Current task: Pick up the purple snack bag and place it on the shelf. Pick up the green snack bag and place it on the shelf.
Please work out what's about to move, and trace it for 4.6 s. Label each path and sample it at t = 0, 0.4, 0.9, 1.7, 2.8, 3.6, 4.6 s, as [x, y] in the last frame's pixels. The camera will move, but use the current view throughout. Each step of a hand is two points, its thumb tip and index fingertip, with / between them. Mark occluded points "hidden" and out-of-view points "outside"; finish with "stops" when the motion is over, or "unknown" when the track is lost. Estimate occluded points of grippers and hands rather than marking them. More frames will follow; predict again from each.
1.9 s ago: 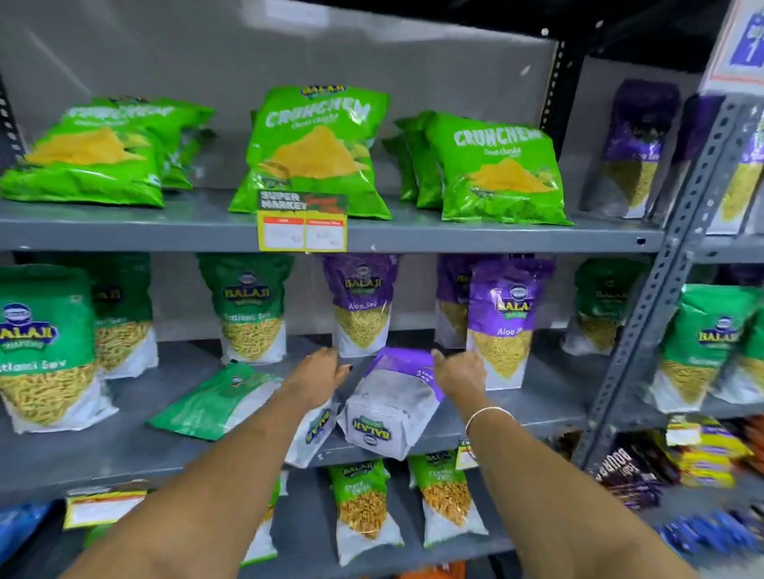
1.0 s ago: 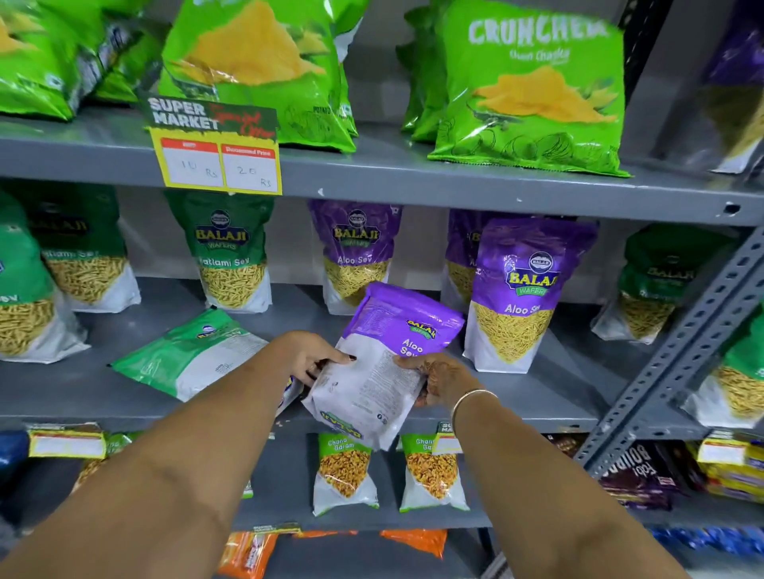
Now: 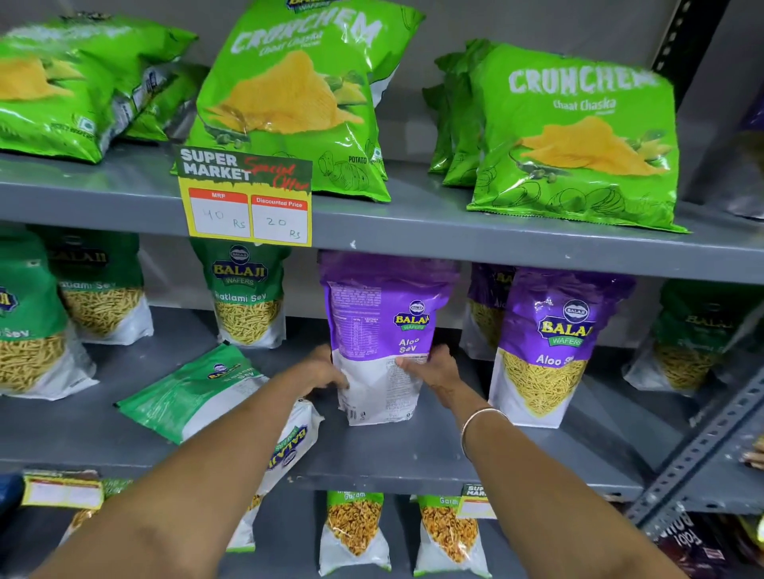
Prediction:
green Ratlami Sev snack bag: [215, 406] [215, 406] [215, 406] [215, 406] [234, 417] [198, 395] [225, 333]
left hand: [341, 389]/[347, 368] [357, 398]/[358, 356] [357, 389]/[356, 351] [359, 378]/[344, 350] [184, 384]/[166, 407] [169, 383]/[159, 392] [155, 368]/[173, 355]
right hand: [388, 357]/[419, 356] [400, 395]/[400, 377] [373, 414]/[396, 376] [404, 390]/[405, 364] [298, 383]/[311, 395] [240, 403]/[262, 396] [250, 377]/[279, 368]

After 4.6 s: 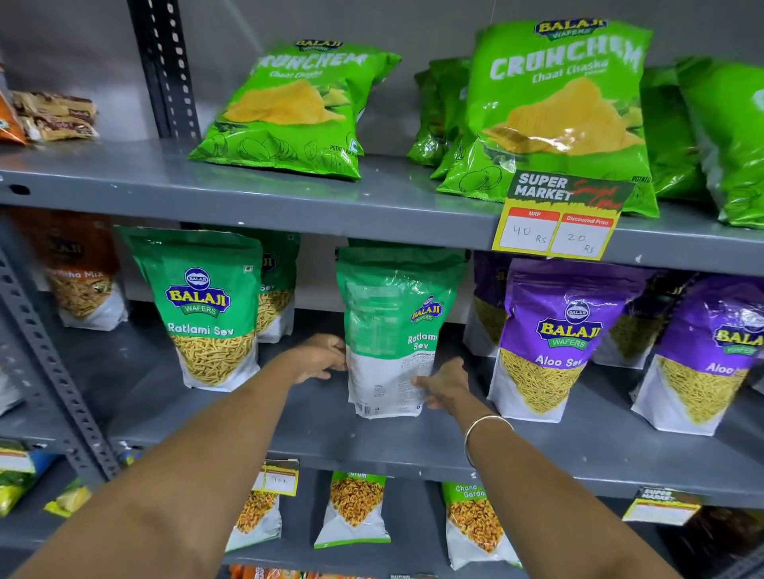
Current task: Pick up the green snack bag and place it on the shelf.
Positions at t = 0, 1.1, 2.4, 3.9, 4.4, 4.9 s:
green Ratlami Sev snack bag: [203, 308] [203, 308] [210, 308] [216, 343] [211, 343] [183, 347]
left hand: [344, 367]/[348, 355] [359, 367]/[347, 342] [249, 390]/[228, 401] [171, 414]/[170, 387] [172, 418]/[161, 374] [242, 431]/[236, 377]
right hand: [416, 378]/[438, 369] [402, 383]/[414, 350] [328, 404]/[339, 414] [186, 405]/[233, 377] [189, 413]/[222, 373] [334, 428]/[358, 431]

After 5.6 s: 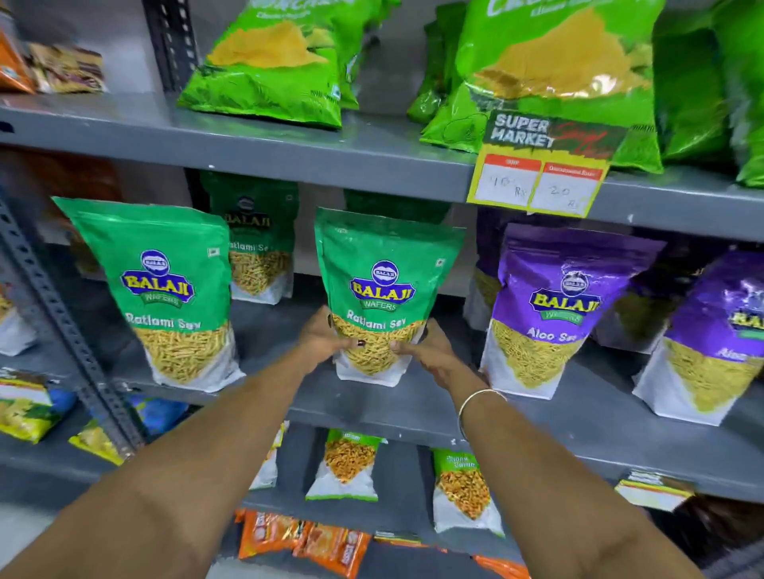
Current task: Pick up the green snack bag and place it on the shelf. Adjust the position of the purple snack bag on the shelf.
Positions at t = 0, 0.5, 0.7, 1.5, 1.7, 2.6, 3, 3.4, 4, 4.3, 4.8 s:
purple Aloo Sev snack bag: [553, 313] [553, 313] [553, 313] [553, 313] [553, 313] [553, 313] [553, 313] [548, 313] [573, 350] stops
green Ratlami Sev snack bag: [381, 298] [379, 319] [376, 320] [377, 322] [377, 322] [360, 324] stops
left hand: [359, 346]/[339, 319] [355, 368]/[333, 339] [352, 368]/[332, 338] [349, 370]/[330, 338] [349, 371]/[329, 338] [407, 381]/[394, 326] [510, 366]/[470, 324] [517, 375]/[493, 347] [538, 409]/[502, 375] [541, 412]/[501, 376] [539, 413]/[479, 367]
right hand: [388, 350]/[404, 330] [387, 365]/[413, 344] [382, 367]/[409, 347] [383, 370]/[407, 354] [382, 370]/[408, 356] [462, 378]/[517, 364] [548, 368]/[590, 352] [554, 377]/[545, 356] [574, 408]/[584, 389] [576, 411]/[580, 388] [591, 407]/[612, 381]

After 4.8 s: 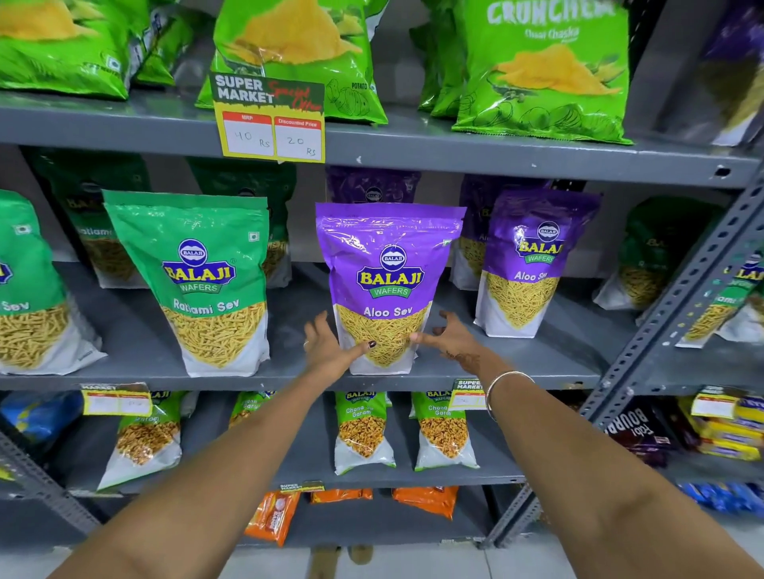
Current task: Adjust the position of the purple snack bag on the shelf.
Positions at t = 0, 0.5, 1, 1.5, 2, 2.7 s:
purple Aloo Sev snack bag: [531, 263] [528, 264] [513, 266] [524, 280] [534, 294] [537, 293]
left hand: [369, 343]/[324, 314] [476, 335]/[458, 290] [523, 310]/[474, 286] [530, 329]/[500, 314] [533, 342]/[498, 329] [535, 341]/[490, 320]
right hand: [410, 332]/[440, 312] [516, 320]/[531, 309] [530, 303]/[531, 289] [543, 330]/[543, 307] [557, 343]/[554, 321] [562, 331]/[569, 306]

